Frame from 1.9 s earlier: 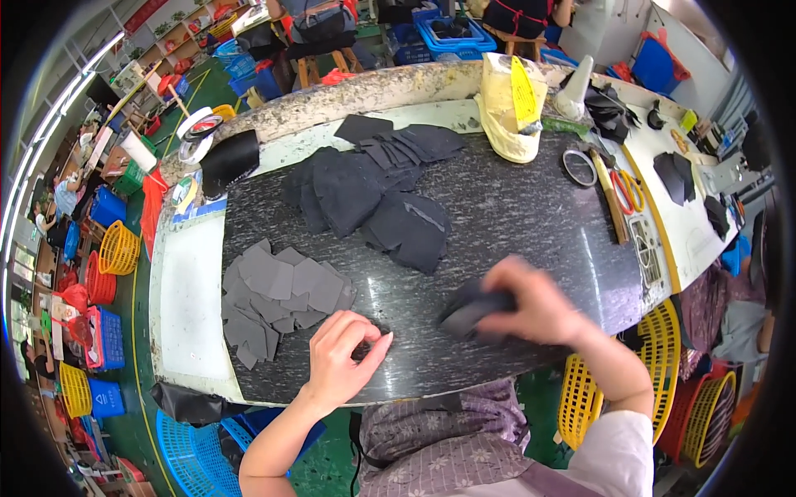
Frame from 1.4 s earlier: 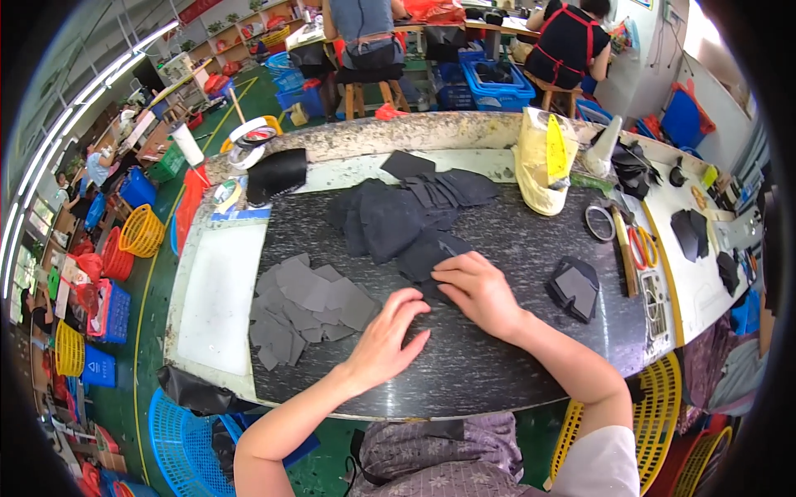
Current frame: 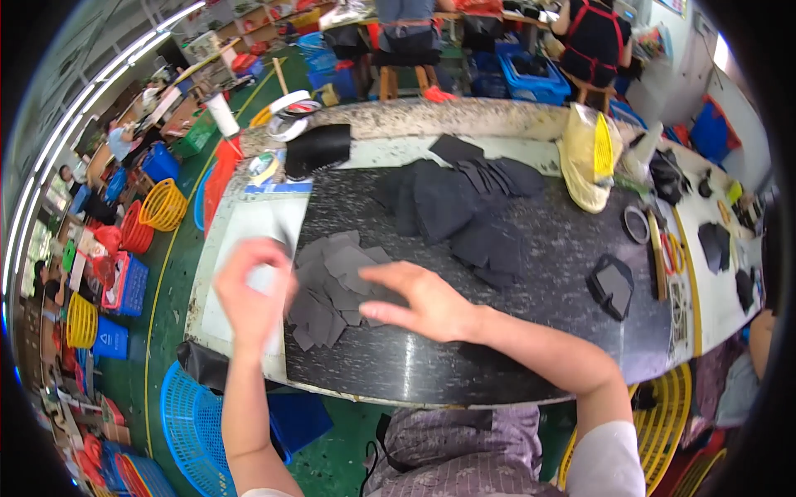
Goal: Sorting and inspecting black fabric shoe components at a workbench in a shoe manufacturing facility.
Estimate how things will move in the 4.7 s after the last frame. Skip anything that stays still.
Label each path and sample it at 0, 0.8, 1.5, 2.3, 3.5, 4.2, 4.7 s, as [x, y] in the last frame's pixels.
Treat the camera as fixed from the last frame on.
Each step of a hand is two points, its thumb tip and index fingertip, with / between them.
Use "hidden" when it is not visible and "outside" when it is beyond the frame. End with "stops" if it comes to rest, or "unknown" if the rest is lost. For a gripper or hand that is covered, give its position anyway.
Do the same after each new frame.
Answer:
black notched fabric piece: hidden [490, 320] [496, 339] hidden hidden hidden hidden
gray notched reinforcement piece: [276, 255] [491, 347] [496, 345] hidden hidden hidden hidden
black notched fabric piece: [493, 250] [493, 250] [477, 238] [497, 319] [497, 319] [496, 315] [504, 321]
gray notched reinforcement piece: hidden hidden hidden [353, 273] [496, 347] [489, 338] [500, 335]
gray notched reinforcement piece: hidden hidden hidden hidden [429, 342] [450, 334] [468, 338]
left hand: [282, 264]/[281, 260] [474, 353]/[484, 335] [503, 295]/[516, 280] [350, 280]/[359, 259] [461, 335]/[437, 346] [471, 341]/[453, 336] [480, 276]/[480, 275]
right hand: [371, 320]/[370, 291] [503, 340]/[495, 323] [497, 250]/[494, 245] [399, 332]/[385, 294] [508, 340]/[507, 331] [497, 337]/[498, 326] [494, 258]/[492, 246]

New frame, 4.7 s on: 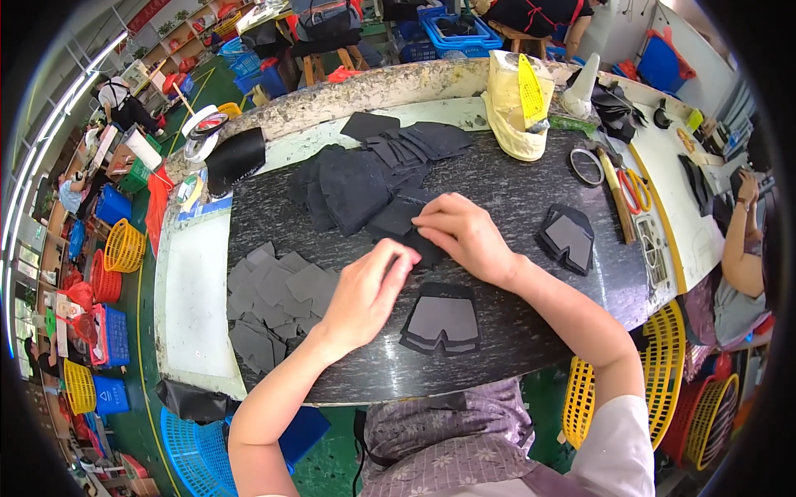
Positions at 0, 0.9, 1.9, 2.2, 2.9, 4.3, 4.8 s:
black notched fabric piece: [405, 224] [445, 298] hidden hidden hidden hidden hidden
gray notched reinforcement piece: [413, 326] [450, 328] hidden hidden hidden hidden hidden
black notched fabric piece: hidden [412, 226] [440, 310] [441, 323] [441, 323] hidden hidden
gray notched reinforcement piece: hidden hidden hidden [294, 294] [442, 328] hidden hidden
black notched fabric piece: hidden hidden [412, 227] [412, 227] [412, 227] [433, 309] [434, 325]
left hand: [407, 260]/[409, 258] [426, 339]/[432, 303] [394, 290]/[394, 256] [302, 315]/[275, 273] [400, 320]/[392, 272] [329, 257]/[329, 228] [312, 295]/[270, 240]
right hand: [426, 235]/[422, 222] [473, 323]/[463, 294] [469, 349]/[460, 329] [332, 285]/[316, 260] [435, 311]/[428, 292] [455, 332]/[449, 303] [308, 283]/[305, 271]

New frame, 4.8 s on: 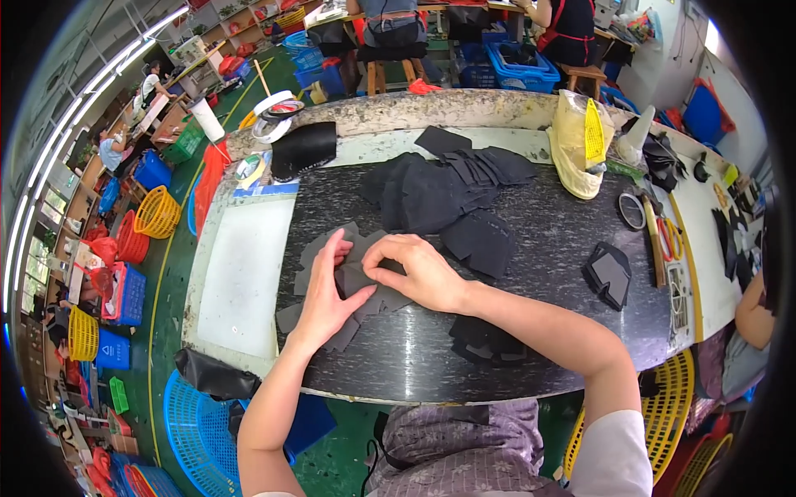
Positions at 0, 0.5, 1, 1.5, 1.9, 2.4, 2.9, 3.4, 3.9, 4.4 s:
gray notched reinforcement piece: [357, 270] [374, 264] [488, 333] [489, 324] [503, 326] hidden hidden hidden hidden hidden
black notched fabric piece: [480, 242] [480, 242] [480, 242] [480, 242] [471, 237] [486, 316] [489, 308] stops
bunch of gray reinforcement pieces: hidden hidden hidden hidden hidden hidden [334, 326] [300, 328] [447, 345] [442, 342]
left hand: [371, 290]/[342, 229] [368, 290]/[359, 259] [464, 326]/[464, 284] [461, 318]/[471, 307] [499, 299]/[505, 283] [430, 293]/[432, 270] [332, 333]/[333, 311] [283, 320]/[276, 320] [443, 333]/[456, 319] [426, 319]/[431, 318]
right hand: [375, 277]/[373, 265] [396, 286]/[389, 272] [495, 331]/[482, 296] [500, 290]/[496, 267] [490, 256]/[483, 247] [513, 352]/[510, 331] [380, 341]/[365, 330] [373, 334]/[357, 317] [463, 341]/[456, 319] [472, 404]/[455, 404]

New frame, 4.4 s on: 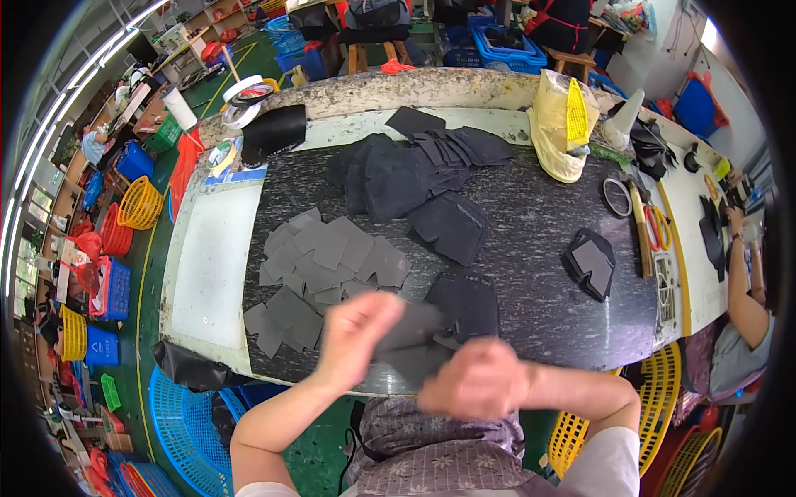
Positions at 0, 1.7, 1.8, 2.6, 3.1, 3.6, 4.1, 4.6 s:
bunch of gray reinforcement pieces: [408, 332] [395, 308] [409, 300] [435, 249] [451, 313] [410, 339] [422, 324] [473, 249]
stack of black and gray shoe pieces: hidden [555, 274] [596, 256] stops
black notched fabric piece: [449, 227] [449, 227] [449, 227] [467, 318] [477, 303] stops
black notched fabric piece: hidden hidden hidden [474, 223] [474, 223] [474, 223] [474, 223] [458, 213]
left hand: [390, 308]/[397, 306] [416, 314]/[407, 301] [413, 294]/[417, 289] [434, 226]/[459, 221] [441, 305]/[461, 254] [440, 339]/[417, 345] [432, 330]/[418, 313] [468, 252]/[469, 241]
right hand: [441, 397]/[423, 398] [557, 293]/[577, 246] [591, 273]/[606, 231] [484, 359]/[484, 335] [451, 323]/[466, 308] [471, 335]/[465, 307] [483, 306]/[478, 282] [479, 214]/[473, 211]

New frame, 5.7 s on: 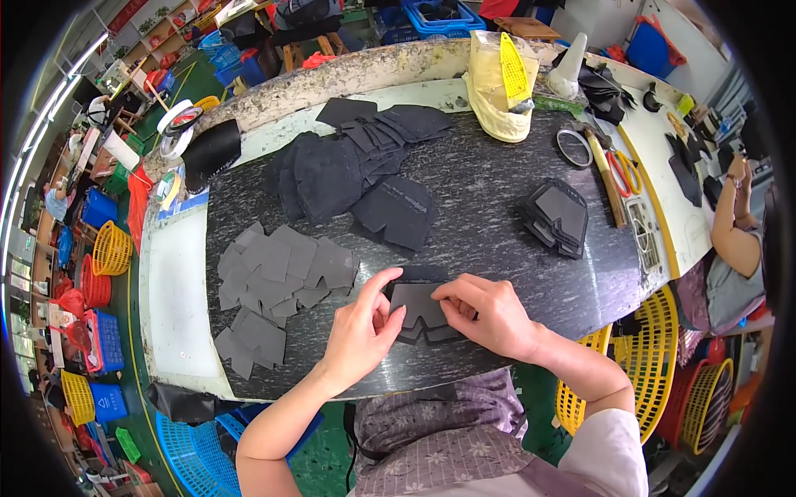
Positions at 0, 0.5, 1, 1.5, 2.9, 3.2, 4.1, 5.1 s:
black notched fabric piece: [396, 211] [391, 209] [430, 296] [420, 317] [420, 317] hidden hidden hidden
gray notched reinforcement piece: hidden hidden hidden [248, 247] [430, 302] [430, 302] hidden hidden
black notched fabric piece: hidden hidden hidden [397, 209] [388, 207] [396, 208] [421, 307] [403, 281]
gray notched reinforcement piece: hidden hidden hidden hidden hidden hidden [312, 274] [411, 311]
left hand: [402, 313]/[399, 271] [412, 297]/[407, 283] [392, 268]/[401, 236] [244, 254]/[239, 250] [403, 294]/[397, 283] [426, 267]/[428, 252] [301, 287]/[290, 279] [393, 316]/[392, 282]
right hand: [445, 307]/[439, 294] [405, 241]/[398, 223] [460, 337]/[452, 327] [315, 297]/[311, 283] [406, 241]/[398, 221] [418, 231]/[410, 218] [301, 259]/[295, 251] [421, 314]/[415, 281]

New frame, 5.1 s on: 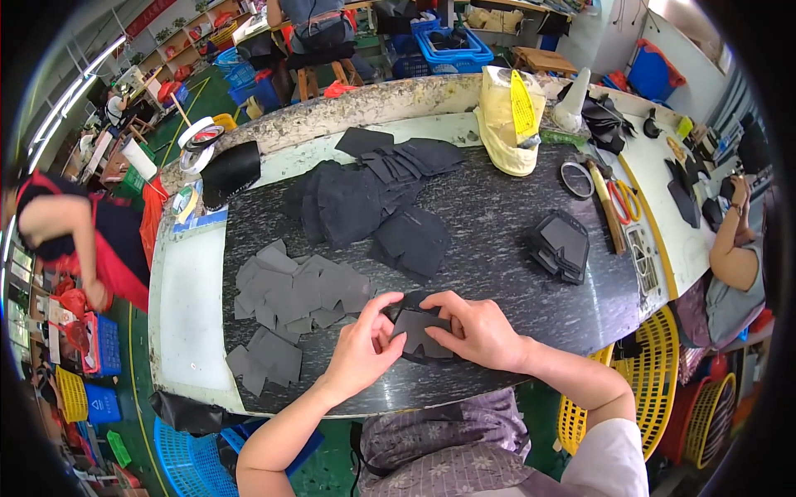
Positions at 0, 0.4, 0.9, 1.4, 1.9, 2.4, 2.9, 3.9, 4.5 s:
black notched fabric piece: [415, 304] [436, 325] hidden hidden hidden hidden hidden hidden hidden
gray notched reinforcement piece: [422, 333] [428, 347] [561, 238] stops
black notched fabric piece: [412, 241] [412, 241] [408, 237] [446, 312] [432, 327] stops
gray notched reinforcement piece: hidden hidden [272, 355] [272, 355] [289, 349] [346, 325] [435, 279] [446, 335] hidden
black notched fabric piece: hidden hidden hidden [412, 237] [412, 237] [412, 237] [412, 237] [413, 229] [434, 313]
pile of gray reinforcement pieces: [298, 291] [298, 291] [298, 291] [298, 291] [273, 261] [281, 269] stops
left hand: [405, 337]/[404, 305] [401, 343]/[400, 336] [423, 320]/[421, 306] [410, 315]/[412, 285] [277, 365]/[260, 349] [342, 340]/[337, 323] [323, 339]/[331, 317] [427, 325]/[414, 322] [362, 286]/[365, 257]
right hand: [431, 336]/[426, 305] [435, 352]/[442, 320] [425, 274]/[419, 257] [474, 353]/[463, 336] [324, 299]/[294, 287] [356, 353]/[368, 320] [467, 287]/[458, 288] [419, 269]/[419, 245] [453, 359]/[450, 332]

